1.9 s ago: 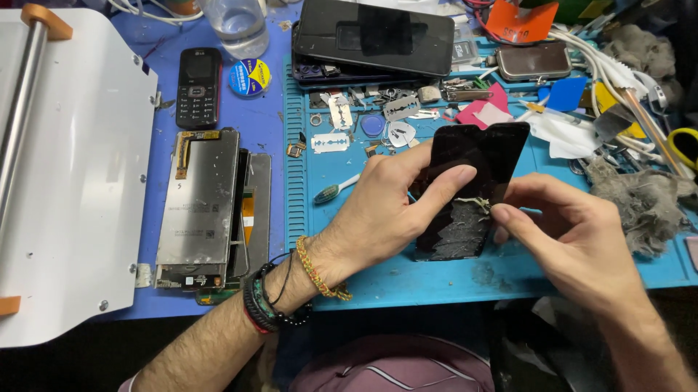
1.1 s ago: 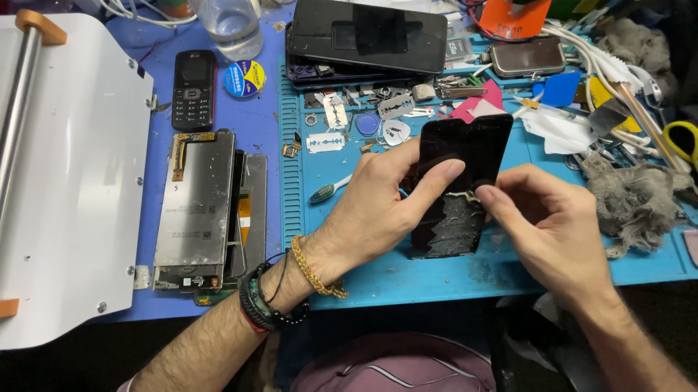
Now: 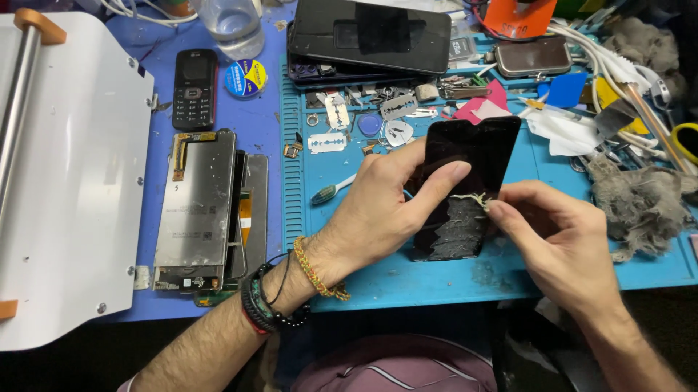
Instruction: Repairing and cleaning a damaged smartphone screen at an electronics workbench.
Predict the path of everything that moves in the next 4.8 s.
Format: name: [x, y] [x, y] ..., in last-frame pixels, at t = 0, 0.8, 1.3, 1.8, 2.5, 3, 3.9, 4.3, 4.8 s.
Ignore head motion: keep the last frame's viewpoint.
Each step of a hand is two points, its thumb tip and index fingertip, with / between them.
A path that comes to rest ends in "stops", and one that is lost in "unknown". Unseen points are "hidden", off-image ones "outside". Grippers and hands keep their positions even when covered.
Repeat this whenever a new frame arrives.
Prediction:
right hand: [491, 206]/[492, 210] [497, 189]/[493, 195] [494, 184]/[491, 185] [481, 189]/[481, 183] [477, 200]/[480, 186] [477, 198]/[479, 184] [487, 193]/[486, 198] [492, 202]/[489, 195] [490, 210]/[487, 196]

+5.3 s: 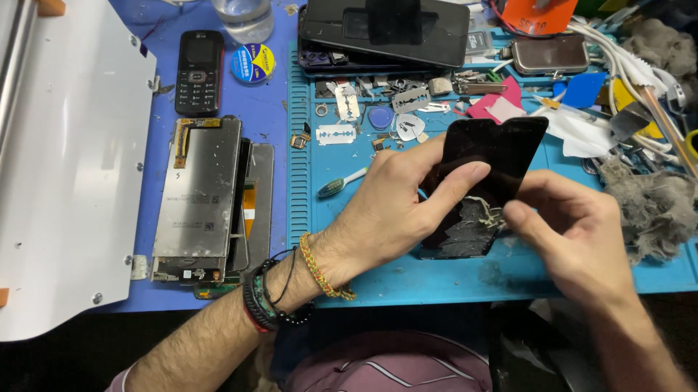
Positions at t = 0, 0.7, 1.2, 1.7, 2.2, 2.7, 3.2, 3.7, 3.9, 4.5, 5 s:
left hand: [479, 170]/[477, 162] [476, 169]/[477, 162] [475, 165]/[453, 187] [453, 159]/[434, 189] [450, 160]/[426, 190] [452, 163]/[434, 189] stops
right hand: [497, 210]/[496, 197] [476, 192]/[474, 169] [472, 191]/[470, 167] [467, 190]/[474, 170] [459, 191]/[469, 174] [466, 194]/[470, 164] [469, 196]/[472, 174] [469, 198]/[470, 175] [468, 204]/[470, 182] [476, 207]/[473, 185] [481, 203]/[478, 184]

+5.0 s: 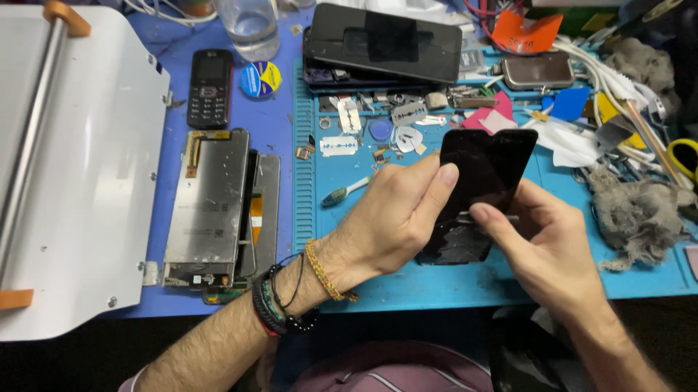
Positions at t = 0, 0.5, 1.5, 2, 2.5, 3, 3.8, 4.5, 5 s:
right hand: [476, 212]/[474, 195] [473, 216]/[464, 196] [692, 206]/[671, 202] [549, 221]/[548, 217] [522, 225]/[527, 234] [526, 231]/[538, 234] [617, 273]/[576, 289] [595, 260]/[580, 271] [571, 233]/[542, 232]

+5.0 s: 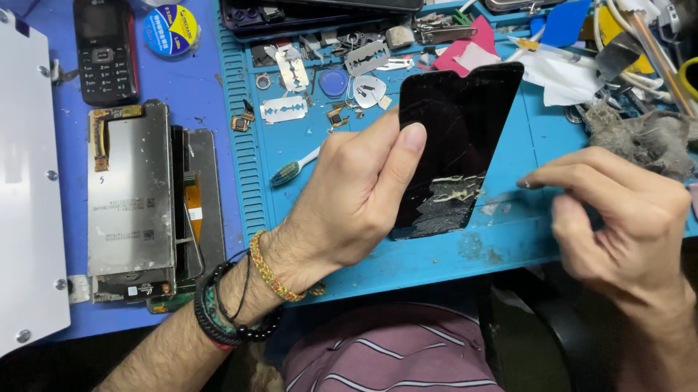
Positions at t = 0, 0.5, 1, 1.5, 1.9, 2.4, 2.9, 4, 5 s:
right hand: [559, 185]/[526, 184] [504, 188]/[524, 178] [536, 165]/[532, 158] [452, 170]/[468, 163] [461, 178]/[466, 158] [464, 192]/[464, 160] [527, 154]/[516, 147] [459, 174]/[463, 160] [437, 180]/[449, 139]

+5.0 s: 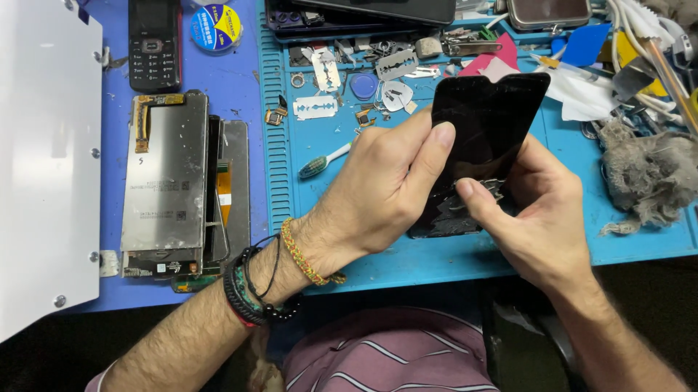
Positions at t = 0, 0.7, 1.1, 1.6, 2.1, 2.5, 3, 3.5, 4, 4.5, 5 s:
right hand: [461, 183]/[474, 144] [458, 175]/[473, 151] [466, 184]/[477, 148] [454, 187]/[467, 149] [453, 184]/[465, 149] [456, 177]/[463, 144] [457, 185]/[465, 144] [470, 188]/[468, 142] [461, 184]/[464, 142] [476, 176]/[463, 152] [473, 186]/[459, 151]

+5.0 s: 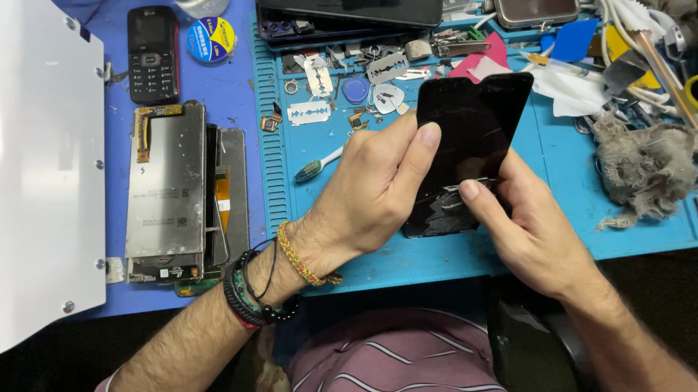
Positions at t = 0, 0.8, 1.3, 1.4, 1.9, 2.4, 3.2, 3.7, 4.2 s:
right hand: [465, 188]/[450, 154] [477, 179]/[482, 186] [472, 177]/[483, 192] [473, 184]/[478, 188] [483, 170]/[491, 182] [490, 170]/[491, 178] [493, 172]/[489, 189] [497, 185]/[490, 186] [493, 186]/[491, 194]

